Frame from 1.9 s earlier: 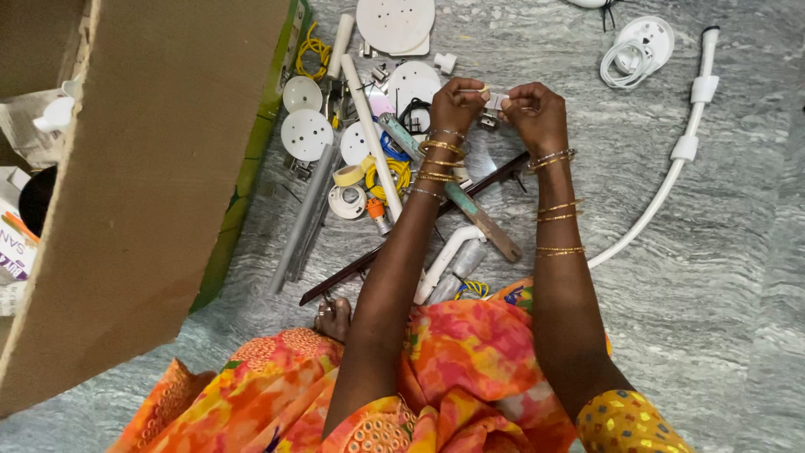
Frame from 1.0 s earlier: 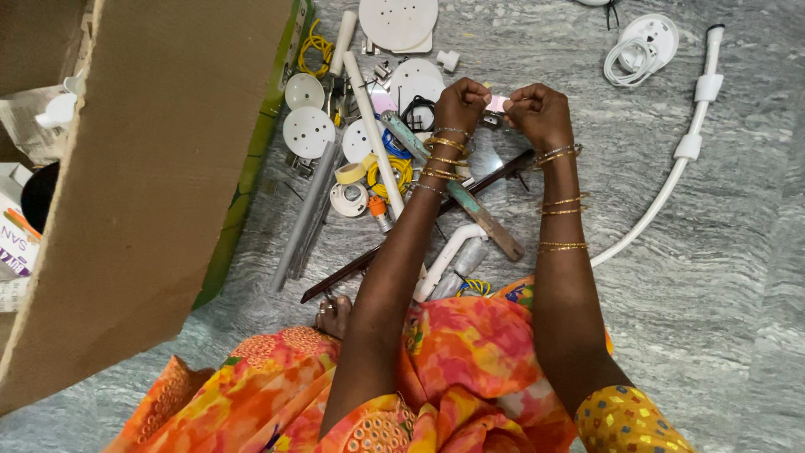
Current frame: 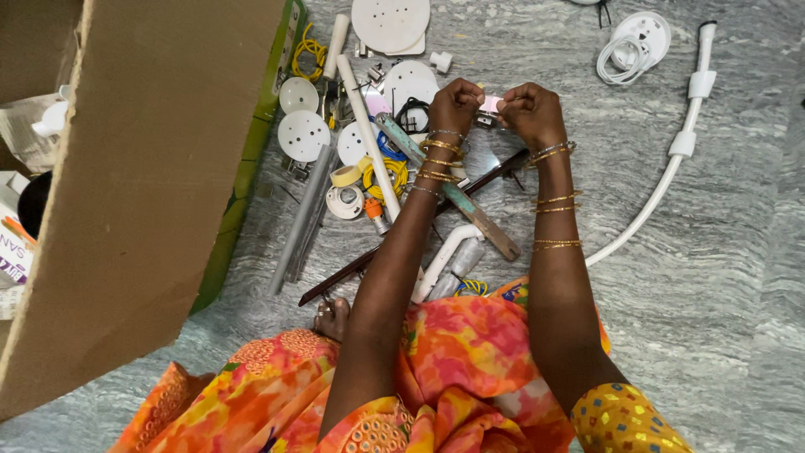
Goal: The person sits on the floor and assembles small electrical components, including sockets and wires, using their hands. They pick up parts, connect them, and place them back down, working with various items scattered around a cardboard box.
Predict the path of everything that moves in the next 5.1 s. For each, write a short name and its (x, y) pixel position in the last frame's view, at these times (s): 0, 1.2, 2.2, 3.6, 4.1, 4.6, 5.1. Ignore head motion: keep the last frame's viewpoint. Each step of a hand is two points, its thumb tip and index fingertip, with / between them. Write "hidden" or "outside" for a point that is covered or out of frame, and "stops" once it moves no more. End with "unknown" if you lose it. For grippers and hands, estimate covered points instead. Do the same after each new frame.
masking tape roll: (346, 176) (346, 176) hidden (338, 149) (362, 159) (335, 173) (361, 163)
white round cover plate: (358, 143) (358, 143) hidden hidden hidden (382, 220) (372, 231)
small shiny clear plastic strip: (491, 104) (490, 102) (463, 111) hidden hidden hidden hidden
left hand: (480, 99)/(478, 97) (480, 98)/(475, 97) (400, 97)/(392, 71) (332, 144)/(336, 149) (372, 160)/(364, 157) (303, 160)/(328, 155) (358, 161)/(359, 158)
right hand: (498, 104)/(504, 100) (496, 107)/(509, 94) (469, 94)/(468, 90) (381, 175)/(375, 147) (386, 168)/(383, 145) (399, 196)/(389, 185) (389, 157)/(384, 157)

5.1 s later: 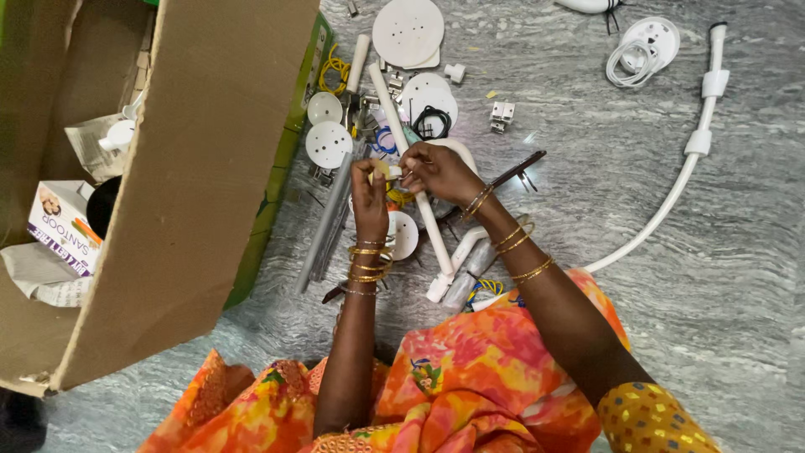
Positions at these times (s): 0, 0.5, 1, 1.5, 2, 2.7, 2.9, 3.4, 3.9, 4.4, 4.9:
masking tape roll: (381, 172) (385, 173) (386, 168) (397, 168) (407, 156) (352, 182) (371, 157) stops
left hand: (378, 170)/(380, 167) (393, 173)/(381, 163) (394, 177)/(382, 165) (402, 167)/(399, 176) (407, 161)/(413, 162) (347, 174)/(343, 171) (372, 150)/(364, 154) (493, 111)/(492, 101) (485, 98)/(496, 98) (495, 107)/(493, 99) (490, 102)/(488, 98)
right hand: (408, 166)/(403, 166) (402, 177)/(407, 161) (404, 169)/(403, 160) (414, 165)/(412, 158) (425, 156)/(421, 145) (509, 92)/(510, 89) (499, 103)/(500, 100) (504, 96)/(503, 93) (504, 108)/(513, 62) (498, 100)/(513, 74) (505, 99)/(506, 80)

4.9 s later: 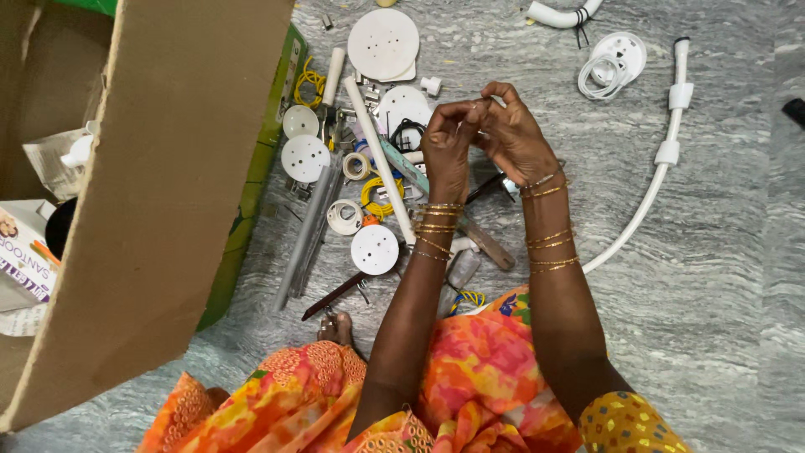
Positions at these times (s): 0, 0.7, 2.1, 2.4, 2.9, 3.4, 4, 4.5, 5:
shiny metal bracket bundle: (478, 131) (478, 131) (475, 131) (474, 129) (474, 128) (478, 127) (477, 128) (479, 127) (503, 130)
left hand: (472, 114)/(470, 110) (457, 97)/(457, 105) (477, 138)/(473, 101) (477, 136)/(475, 102) (477, 134)/(473, 100) (482, 117)/(474, 98) (475, 114)/(469, 99) (476, 113)/(469, 114) (442, 102)/(446, 94)
right hand: (486, 111)/(487, 93) (479, 99)/(478, 88) (479, 122)/(490, 113) (481, 122)/(490, 118) (484, 120)/(491, 119) (481, 120)/(491, 114) (494, 112)/(497, 101) (492, 108)/(488, 109) (508, 89)/(505, 87)

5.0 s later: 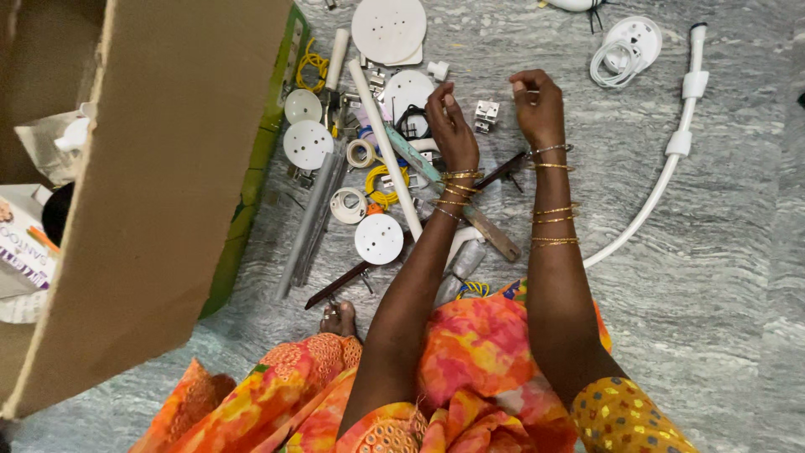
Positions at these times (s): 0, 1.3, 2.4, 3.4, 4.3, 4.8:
long white PVC pipe: (394, 167) (435, 139) outside outside stops
white round cover plate: (379, 238) (379, 238) (379, 238) (408, 208) (396, 201) (401, 178)
left hand: (451, 95)/(454, 88) (416, 181)/(417, 183) (32, 74)/outside outside (377, 151)/(378, 141) (381, 145)/(369, 137)
right hand: (516, 85)/(513, 83) (440, 191)/(458, 157) (427, 194)/(433, 168) (430, 190)/(433, 166) (425, 167)/(425, 161) (427, 150)/(434, 129)

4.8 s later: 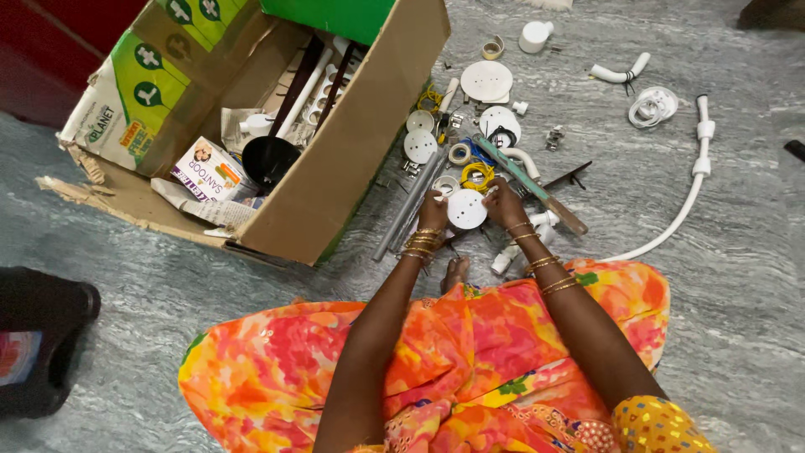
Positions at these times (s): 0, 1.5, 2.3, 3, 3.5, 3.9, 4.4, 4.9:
white round cover plate: (467, 209) (493, 214) stops
white round lamp socket: (445, 187) (469, 181) (478, 182) (456, 183) hidden hidden hidden (452, 184)
left hand: (448, 194)/(439, 188) (469, 178)/(469, 168) (444, 167)/(459, 168) (428, 162)/(437, 170) (440, 176)/(430, 174) (453, 199)/(438, 185) (466, 197)/(465, 171) (471, 197)/(453, 178)
right hand: (482, 199)/(489, 185) (481, 183)/(482, 173) (487, 175)/(486, 170) (486, 183)/(487, 177) (454, 207)/(463, 188) (472, 189)/(480, 173) (472, 198)/(475, 181) (491, 216)/(490, 196)

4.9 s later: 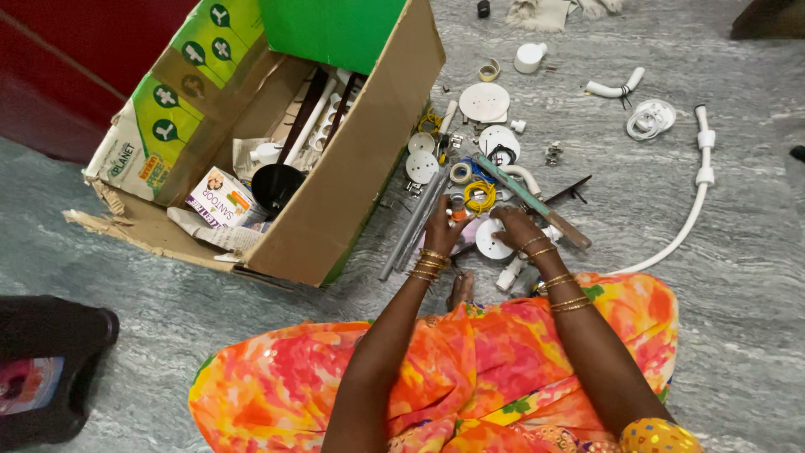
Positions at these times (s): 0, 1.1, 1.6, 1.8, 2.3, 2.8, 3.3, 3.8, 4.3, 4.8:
white round cover plate: (496, 238) (503, 278) stops
orange and silver connector: (458, 211) (459, 220) (460, 227) (454, 230) (439, 220) (438, 225) (437, 231) (435, 236) stops
yellow wire coil: (479, 196) (479, 196) (479, 196) (479, 196) (479, 196) (480, 197) (471, 197) (430, 216) (415, 216) (411, 220)
small square metal clip: hidden hidden (480, 214) (479, 219) (477, 230) (477, 230) (477, 230) (477, 230) hidden hidden
left hand: (473, 219)/(454, 202) (464, 215)/(457, 213) (457, 215)/(457, 216) (461, 211)/(455, 216) (451, 215)/(434, 208) (454, 234)/(442, 224) (439, 201)/(431, 198) (431, 201)/(433, 206) (404, 195)/(422, 198) (405, 197)/(404, 196)
right hand: (495, 236)/(492, 217) (499, 220)/(498, 210) (488, 216)/(479, 207) (499, 220)/(486, 213) (493, 215)/(488, 209) (475, 231)/(475, 222) (478, 203)/(481, 204) (465, 210)/(466, 208) (451, 197)/(450, 194) (451, 200)/(449, 199)

